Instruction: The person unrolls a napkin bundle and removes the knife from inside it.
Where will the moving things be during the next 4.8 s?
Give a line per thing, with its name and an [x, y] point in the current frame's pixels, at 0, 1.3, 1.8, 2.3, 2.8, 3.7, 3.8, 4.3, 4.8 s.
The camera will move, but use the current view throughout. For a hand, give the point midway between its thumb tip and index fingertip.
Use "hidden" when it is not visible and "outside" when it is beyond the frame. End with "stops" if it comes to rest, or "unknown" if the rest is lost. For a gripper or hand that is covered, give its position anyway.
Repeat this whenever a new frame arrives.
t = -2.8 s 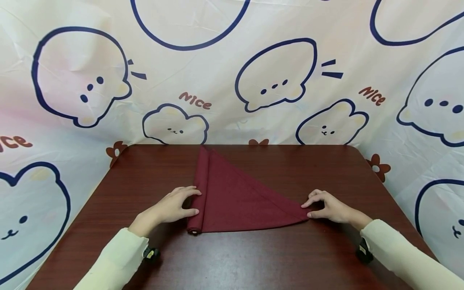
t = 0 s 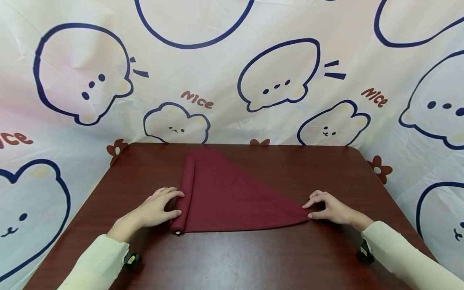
left hand: [178, 203] [189, 208] [181, 208] [171, 206] [169, 207] [186, 205] [186, 206] [178, 209] [170, 209]

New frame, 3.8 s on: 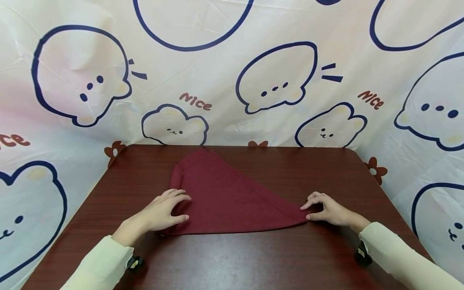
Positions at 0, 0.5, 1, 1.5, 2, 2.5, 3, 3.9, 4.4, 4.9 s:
left hand: [185, 208] [176, 211] [168, 211] [161, 208] [154, 210] [160, 206] [166, 211] [152, 209] [144, 209] [144, 209]

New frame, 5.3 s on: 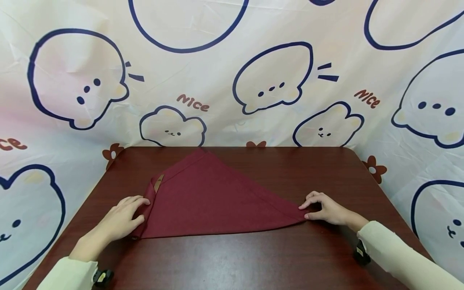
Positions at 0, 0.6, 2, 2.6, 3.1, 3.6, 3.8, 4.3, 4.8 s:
wooden knife: [149, 205] [148, 204] [146, 204] [140, 205] [140, 204] [140, 204] [140, 204] [139, 203] [135, 203]
left hand: [142, 210] [151, 209] [142, 211] [132, 211] [133, 210] [143, 214] [143, 217] [135, 217] [127, 215]

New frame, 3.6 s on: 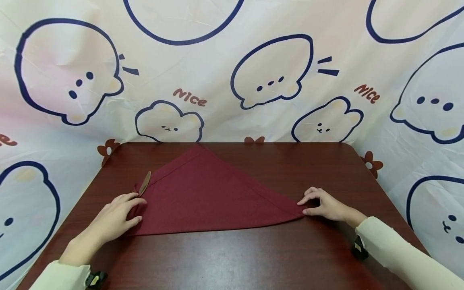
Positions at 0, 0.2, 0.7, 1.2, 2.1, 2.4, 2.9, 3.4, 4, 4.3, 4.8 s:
wooden knife: [137, 201] [137, 200] [136, 200] [131, 200] [128, 200] [129, 201] [129, 200] [123, 201] [120, 201] stops
left hand: [139, 211] [140, 214] [132, 214] [124, 212] [122, 212] [127, 216] [121, 216] [116, 214] [115, 215] [112, 214] [109, 214]

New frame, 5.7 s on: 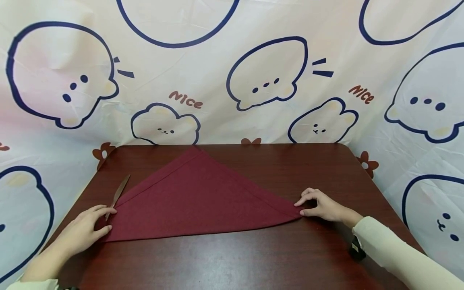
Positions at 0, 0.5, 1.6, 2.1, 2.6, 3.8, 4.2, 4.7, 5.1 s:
wooden knife: [113, 205] [109, 206] [103, 206] [104, 206] [102, 205] [91, 207] stops
left hand: [108, 220] [105, 219] [90, 217] [100, 222] [92, 222] [76, 220] [70, 220] [72, 217] [81, 211]

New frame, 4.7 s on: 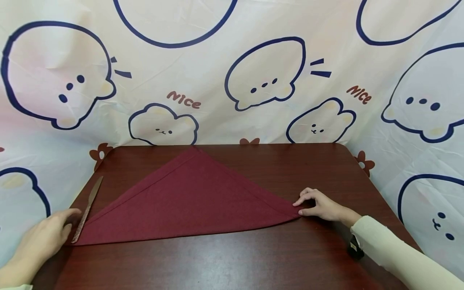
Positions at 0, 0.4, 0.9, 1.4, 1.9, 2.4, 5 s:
left hand: [69, 219] [78, 212] [85, 205] [90, 202] [89, 201] [88, 203] [84, 207]

